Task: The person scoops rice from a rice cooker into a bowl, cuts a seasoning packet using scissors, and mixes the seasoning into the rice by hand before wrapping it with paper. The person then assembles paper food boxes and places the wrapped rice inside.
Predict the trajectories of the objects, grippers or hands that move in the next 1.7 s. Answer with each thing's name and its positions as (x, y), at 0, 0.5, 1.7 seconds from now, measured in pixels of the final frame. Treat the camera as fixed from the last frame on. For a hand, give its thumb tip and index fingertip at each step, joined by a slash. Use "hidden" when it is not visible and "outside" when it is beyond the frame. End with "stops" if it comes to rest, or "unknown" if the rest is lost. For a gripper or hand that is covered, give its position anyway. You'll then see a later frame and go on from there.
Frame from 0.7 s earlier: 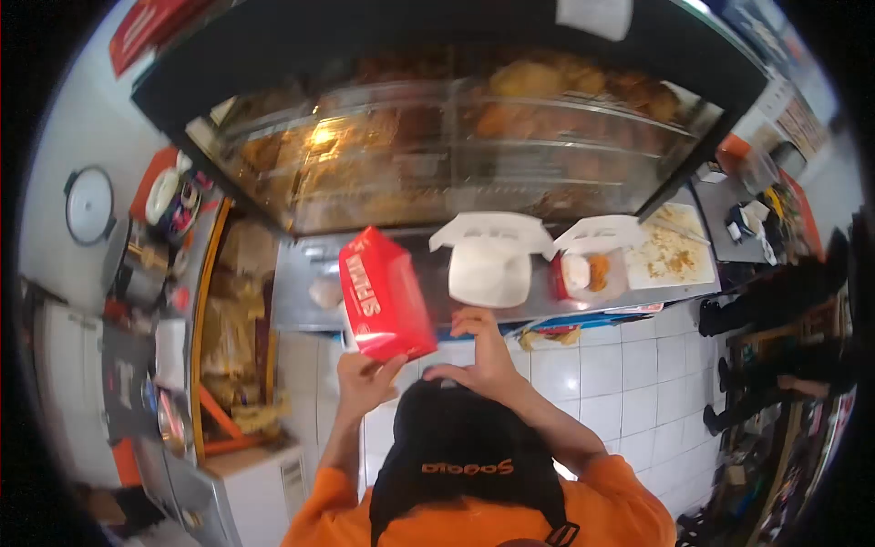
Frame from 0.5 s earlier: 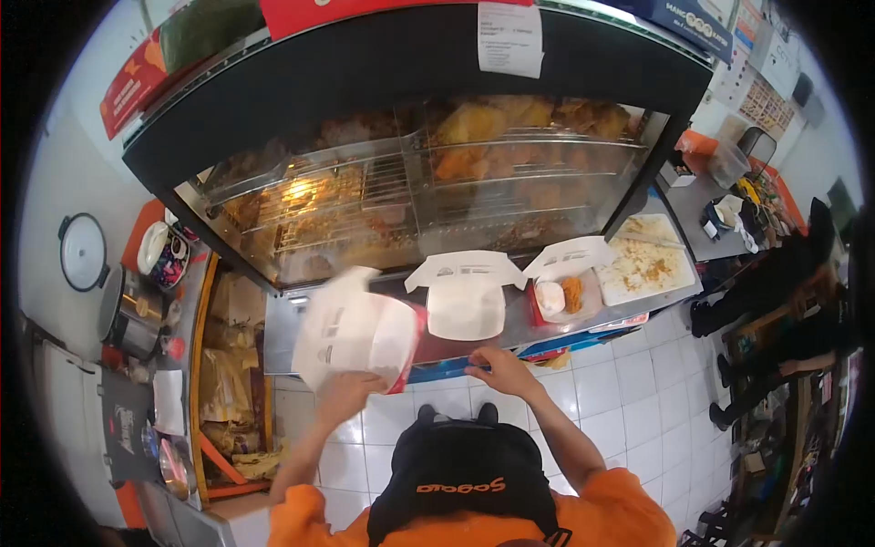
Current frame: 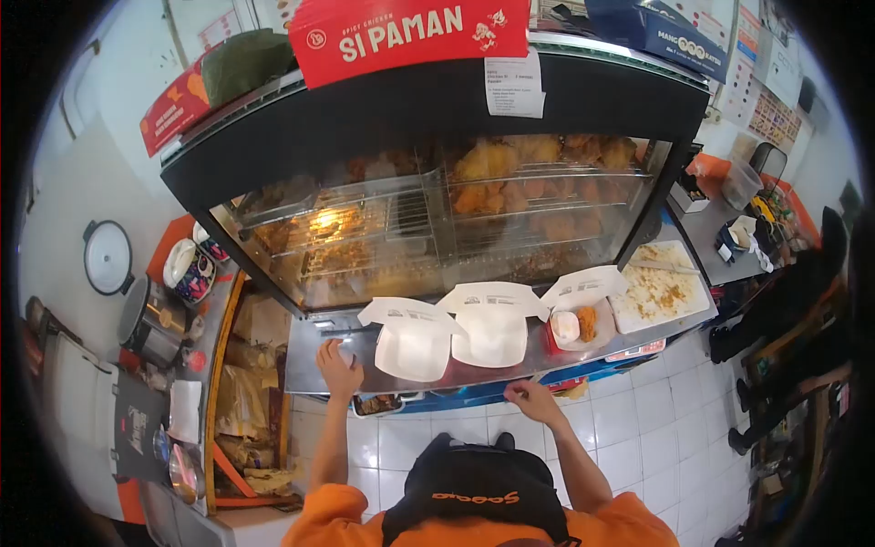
paper-wrapped rice ball: (343, 357) (346, 346) (397, 363)
left hand: (359, 362)/(347, 341) (353, 350)/(345, 336) (421, 447)/(396, 421)
right hand: (506, 393)/(509, 388) (488, 407)/(488, 399) (450, 433)/(445, 430)

